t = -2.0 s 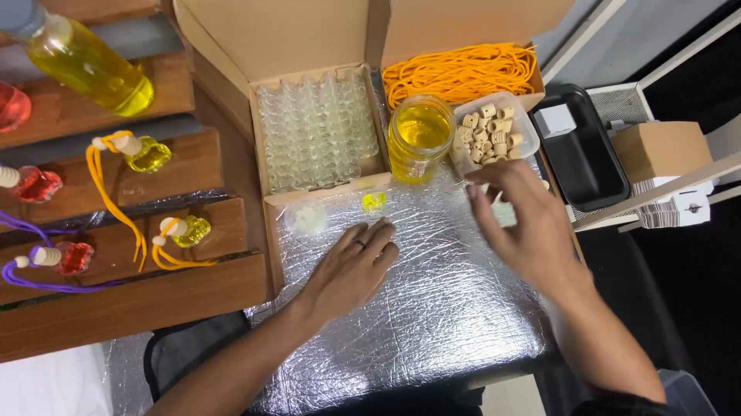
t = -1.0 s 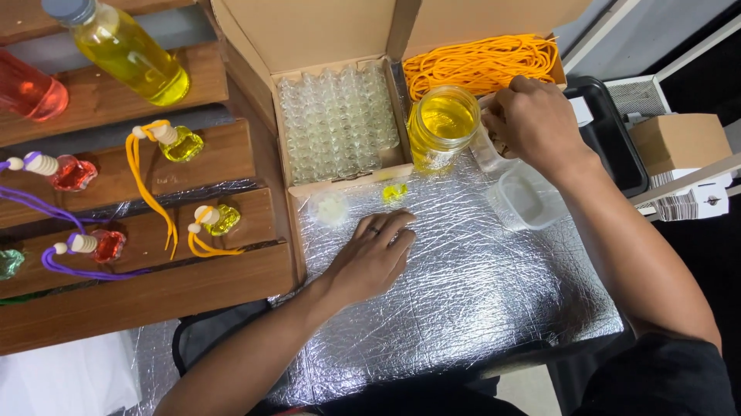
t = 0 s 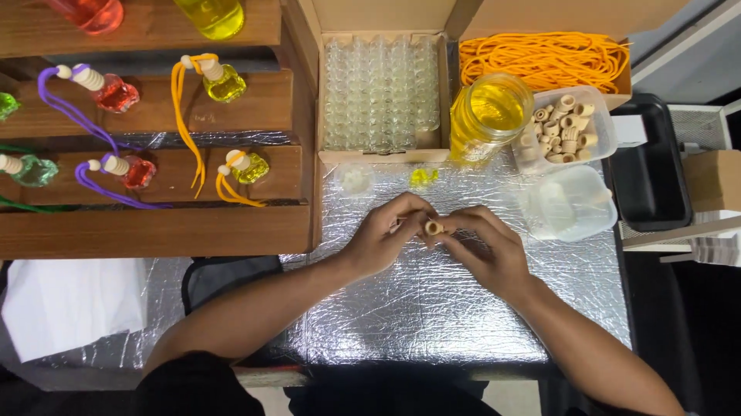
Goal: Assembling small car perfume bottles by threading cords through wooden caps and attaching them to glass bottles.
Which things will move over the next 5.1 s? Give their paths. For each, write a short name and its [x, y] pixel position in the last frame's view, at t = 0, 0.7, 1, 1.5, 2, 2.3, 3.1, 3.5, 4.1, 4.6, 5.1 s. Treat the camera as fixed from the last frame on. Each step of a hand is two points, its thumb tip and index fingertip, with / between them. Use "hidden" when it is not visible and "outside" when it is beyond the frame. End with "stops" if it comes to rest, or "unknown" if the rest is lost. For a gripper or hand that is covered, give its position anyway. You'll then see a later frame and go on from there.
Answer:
ribbed wooden bottle cap: [434, 228] [434, 222] [435, 219] [435, 220] [436, 219] [436, 220] [438, 221] [437, 222] [424, 208] [427, 207] [429, 212]
orange cord: hidden hidden hidden hidden hidden hidden hidden [484, 213] [442, 247] [458, 225] [448, 223]
left hand: [426, 219]/[438, 219] [433, 236]/[431, 200] [433, 225]/[437, 210] [431, 225]/[446, 213] [430, 227]/[443, 215] [430, 227]/[443, 216] [433, 230]/[443, 219] [432, 229]/[444, 214] [421, 211]/[431, 195] [422, 209]/[431, 197] [428, 218]/[433, 200]
right hand: [438, 238]/[438, 220] [438, 234]/[436, 216] [439, 232]/[436, 214] [518, 228]/[516, 217] [562, 39]/[558, 34] [544, 84]/[531, 84] [552, 158]/[533, 156] [439, 316]/[427, 313] [439, 227]/[435, 208] [449, 214]/[449, 224] [448, 213]/[447, 225]

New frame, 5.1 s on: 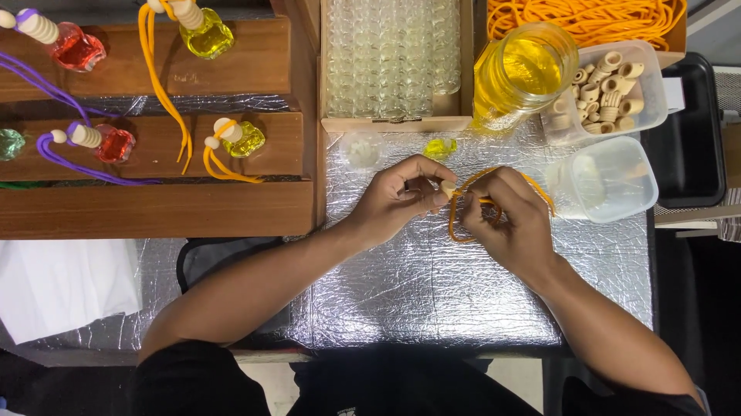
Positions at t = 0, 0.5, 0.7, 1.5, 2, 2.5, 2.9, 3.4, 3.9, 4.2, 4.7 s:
orange cord: [469, 202] [477, 205] [480, 204] [471, 231] [471, 234] [473, 235] [472, 236] [469, 235] [471, 235] [471, 236] [481, 201]
left hand: [446, 196]/[452, 175] [447, 202]/[453, 178] [448, 199]/[452, 178] [450, 202]/[455, 183] [450, 202]/[455, 183] [450, 201]/[457, 184] [449, 202]/[455, 186] [446, 192]/[447, 171] [438, 181]/[439, 174] stops
right hand: [470, 190]/[468, 204] [468, 185]/[466, 199] [461, 185]/[457, 195] [456, 190]/[447, 184] [458, 188]/[449, 185] [460, 189]/[448, 189] [457, 192]/[447, 192] [462, 187]/[451, 181] [459, 183]/[459, 177] [454, 186]/[455, 181] [448, 202]/[456, 169]

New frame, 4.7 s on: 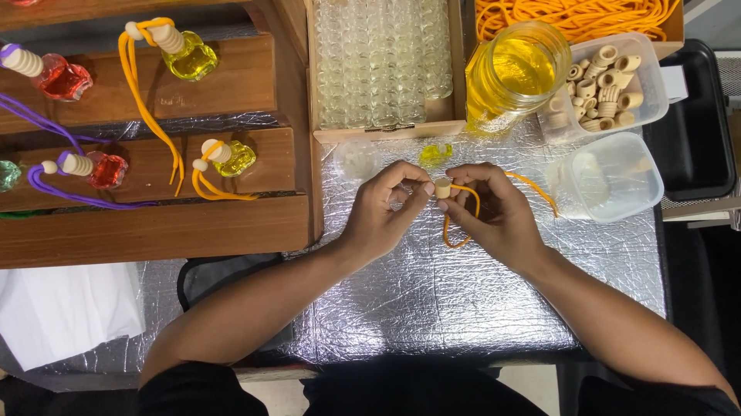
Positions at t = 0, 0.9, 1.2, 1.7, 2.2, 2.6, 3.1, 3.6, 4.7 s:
ribbed wooden bottle cap: [442, 188] [444, 191] [445, 189] [445, 190] [449, 187] [452, 183] [454, 186] [453, 188] [467, 179]
orange cord: [476, 208] [472, 209] [471, 209] [472, 207] [471, 205] [473, 200] [474, 200] [472, 199] [456, 194]
left hand: [430, 188]/[432, 188] [422, 193]/[422, 193] [420, 189]/[422, 192] [432, 189]/[432, 183] [429, 191]/[437, 179] [423, 202]/[438, 176] [426, 198]/[441, 185] [436, 197]/[443, 183] [435, 214]/[451, 173]
right hand: [444, 210]/[449, 176] [447, 199]/[449, 179] [447, 197]/[447, 178] [448, 198]/[448, 179] [449, 195]/[450, 176] [453, 191]/[455, 172] [453, 193]/[454, 171] [454, 194]/[456, 174] [467, 184]/[473, 164]

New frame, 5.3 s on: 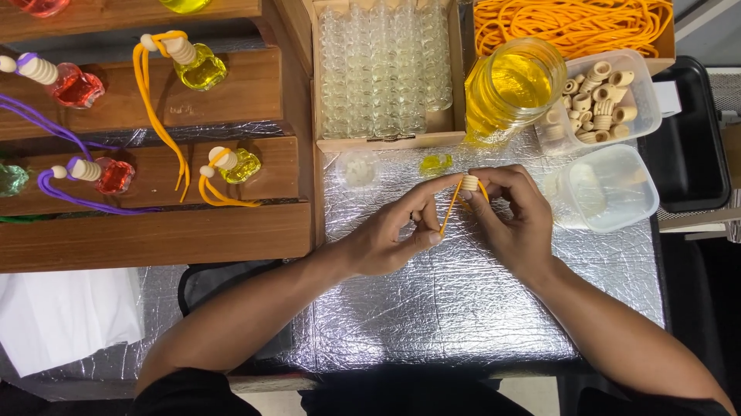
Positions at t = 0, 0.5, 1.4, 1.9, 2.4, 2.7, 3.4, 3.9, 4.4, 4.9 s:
ribbed wooden bottle cap: [470, 183] [460, 194] [462, 190] [464, 189] [465, 190] [469, 183] [452, 200] [455, 200] [457, 196] [458, 194]
orange cord: [456, 194] [449, 199] [450, 197] [448, 197] [448, 205] [467, 231] [457, 248] [457, 250] [460, 248] [464, 245]
left hand: [439, 234]/[455, 179] [439, 210]/[450, 185] [437, 220]/[449, 186] [430, 226]/[448, 184] [455, 247]/[463, 245] [456, 302]/[439, 320] [422, 207]/[431, 194] [429, 210]/[439, 197] [432, 209]/[443, 194] [430, 209]/[444, 189]
right hand: [467, 190]/[474, 170] [458, 200]/[462, 180] [462, 196]/[466, 179] [463, 195]/[468, 177] [467, 194]/[472, 173] [470, 190]/[476, 169] [453, 206]/[456, 185] [458, 205]/[457, 187] [456, 202]/[459, 182] [459, 199]/[461, 179]

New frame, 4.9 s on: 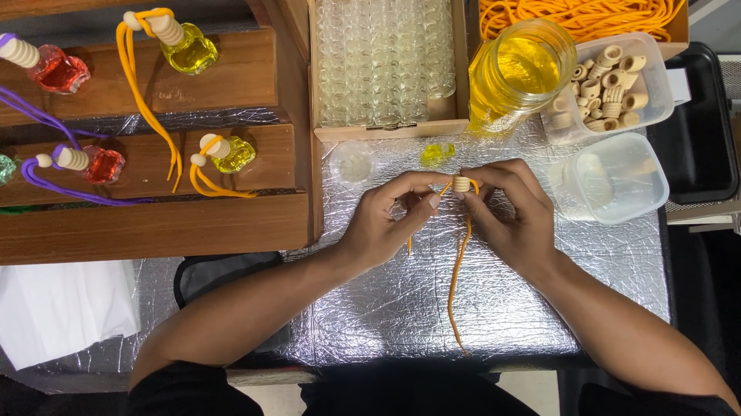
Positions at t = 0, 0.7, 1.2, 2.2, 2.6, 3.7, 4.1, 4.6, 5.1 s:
ribbed wooden bottle cap: [461, 184] [467, 181] [470, 180] [472, 178] [473, 179] [476, 179] [446, 215] [444, 212] [455, 205]
orange cord: [467, 237] [473, 230] [476, 231] [460, 196] [460, 197] [461, 199] [431, 234] [431, 238] [436, 239]
left hand: [432, 200]/[446, 179] [436, 212]/[451, 177] [436, 214]/[451, 177] [445, 234]/[458, 174] [447, 237]/[458, 178] [448, 235]/[459, 175] [442, 203]/[452, 180] [444, 207]/[450, 187] [444, 210]/[455, 204]
right hand: [462, 190]/[464, 169] [468, 187]/[472, 165] [472, 186]/[477, 164] [474, 182]/[479, 163] [474, 184]/[480, 163] [474, 183]/[482, 162] [449, 219]/[451, 200] [447, 218]/[442, 199] [462, 207]/[458, 192]

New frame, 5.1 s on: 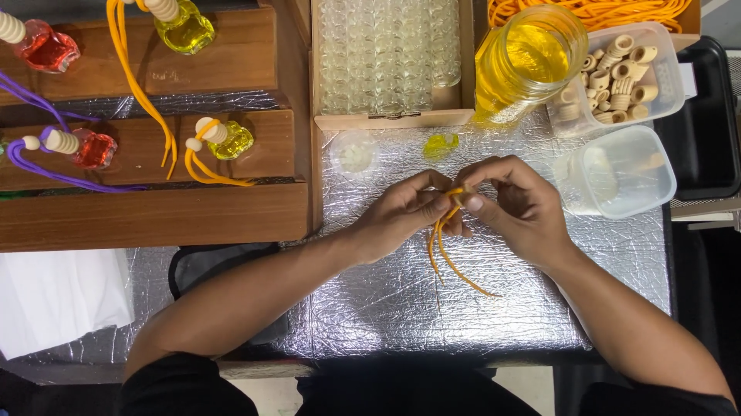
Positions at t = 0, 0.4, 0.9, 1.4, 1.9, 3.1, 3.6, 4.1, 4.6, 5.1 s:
ribbed wooden bottle cap: [460, 196] [475, 173] [487, 160] [480, 166] [452, 187] [460, 179] [461, 179] [457, 199] [474, 171] [480, 161]
orange cord: [440, 231] [447, 221] [469, 229] [468, 231] [471, 233] [443, 212] [440, 214] [454, 245] [460, 232] [462, 234]
left hand: [449, 201]/[459, 196] [449, 210]/[474, 212] [463, 292]/[461, 299] [467, 293]/[445, 306] [438, 195]/[442, 181] [438, 202]/[452, 177] [439, 200]/[451, 175] [447, 207]/[474, 194] [461, 254]/[466, 256] [456, 289]/[454, 288]
right hand: [467, 198]/[464, 183] [474, 176]/[476, 152] [489, 154]/[493, 141] [483, 160]/[486, 147] [455, 188]/[454, 174] [461, 180]/[461, 164] [462, 180]/[461, 163] [462, 199]/[458, 178] [477, 172]/[477, 157] [480, 159]/[482, 147]

